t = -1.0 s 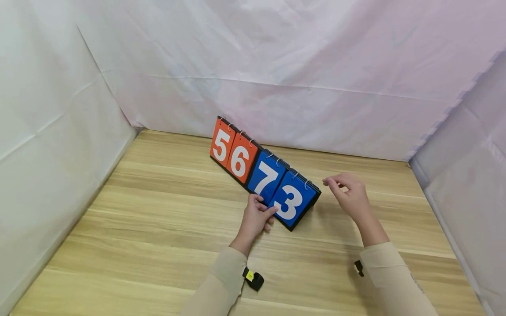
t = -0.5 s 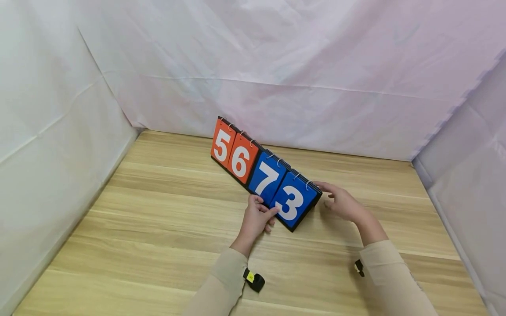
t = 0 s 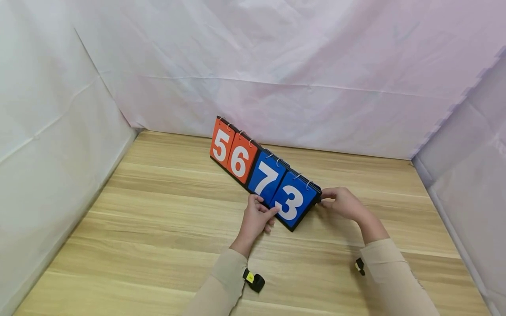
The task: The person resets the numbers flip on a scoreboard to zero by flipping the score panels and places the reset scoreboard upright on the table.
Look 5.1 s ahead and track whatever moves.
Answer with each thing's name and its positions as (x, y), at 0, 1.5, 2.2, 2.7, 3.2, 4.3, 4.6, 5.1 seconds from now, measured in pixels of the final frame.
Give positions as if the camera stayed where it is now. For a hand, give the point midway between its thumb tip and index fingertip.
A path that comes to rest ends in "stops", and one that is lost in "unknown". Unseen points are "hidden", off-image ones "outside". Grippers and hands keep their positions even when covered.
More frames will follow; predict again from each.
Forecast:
blue score card 2 (3 on reverse): hidden (317, 154) (284, 202) (284, 206) (289, 203) (293, 200) stops
left hand: (271, 205) (272, 208) (266, 204) (259, 200) (271, 207) stops
right hand: (318, 201) (321, 181) (313, 193) (308, 199) (309, 201) (316, 193) (315, 197) (319, 198)

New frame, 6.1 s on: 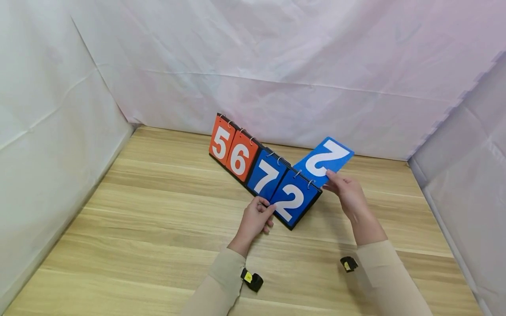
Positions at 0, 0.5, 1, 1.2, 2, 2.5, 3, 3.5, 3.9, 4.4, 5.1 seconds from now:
blue score card 1 (2 on reverse): (323, 162) (323, 158) (316, 162) (321, 159) (300, 172) (280, 203) (288, 205) (293, 199) stops
left hand: (273, 207) (274, 208) (274, 208) (274, 208) (274, 207) (262, 196) (271, 203) (272, 205) (271, 208) stops
right hand: (326, 173) (326, 168) (323, 168) (325, 165) (311, 182) (299, 201) (302, 207) (314, 197) (324, 181) (314, 192) (323, 183)

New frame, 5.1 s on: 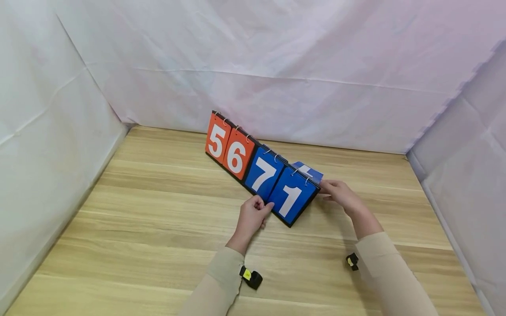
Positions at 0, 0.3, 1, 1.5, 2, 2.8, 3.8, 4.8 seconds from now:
blue score card 0 (1 on reverse): (308, 171) (313, 163) (322, 147) (292, 178) (277, 202) (290, 198) stops
left hand: (269, 208) (268, 208) (269, 208) (269, 205) (253, 192) (271, 202) (268, 203) (258, 192)
right hand: (321, 180) (320, 173) (324, 170) (308, 182) (296, 200) (322, 167) (281, 171) (298, 148)

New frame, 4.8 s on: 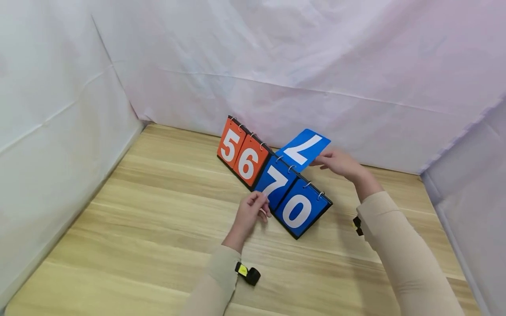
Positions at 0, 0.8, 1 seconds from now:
blue score card 6 (7 on reverse): (303, 149) (285, 144) (275, 159)
left hand: (268, 200) (251, 183) (249, 182)
right hand: (311, 158) (298, 166) (293, 169)

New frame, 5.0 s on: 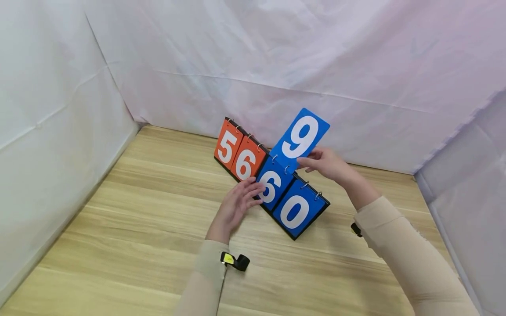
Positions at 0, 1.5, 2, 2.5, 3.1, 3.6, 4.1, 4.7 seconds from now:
blue score card 5 (6 on reverse): (300, 140) (261, 187) (269, 186) stops
blue score card 4 (5 on reverse): hidden hidden hidden hidden hidden (295, 172) (298, 159) (301, 139)
left hand: (250, 181) (249, 185) (254, 191) stops
right hand: (297, 161) (283, 184) (310, 164) (297, 178) (293, 182) (300, 180) unknown

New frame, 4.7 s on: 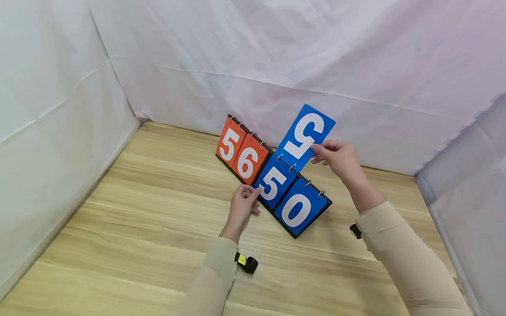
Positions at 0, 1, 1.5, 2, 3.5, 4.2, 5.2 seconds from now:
blue score card 4 (5 on reverse): (304, 138) (263, 187) (266, 188) (272, 184) stops
blue score card 3 (4 on reverse): hidden hidden hidden hidden (300, 169) (304, 141) (264, 172)
left hand: (257, 190) (238, 178) (253, 190) (254, 191) (252, 189) (238, 181) (240, 184)
right hand: (312, 148) (275, 193) (276, 199) (315, 159) (305, 167) (304, 165) (288, 175)

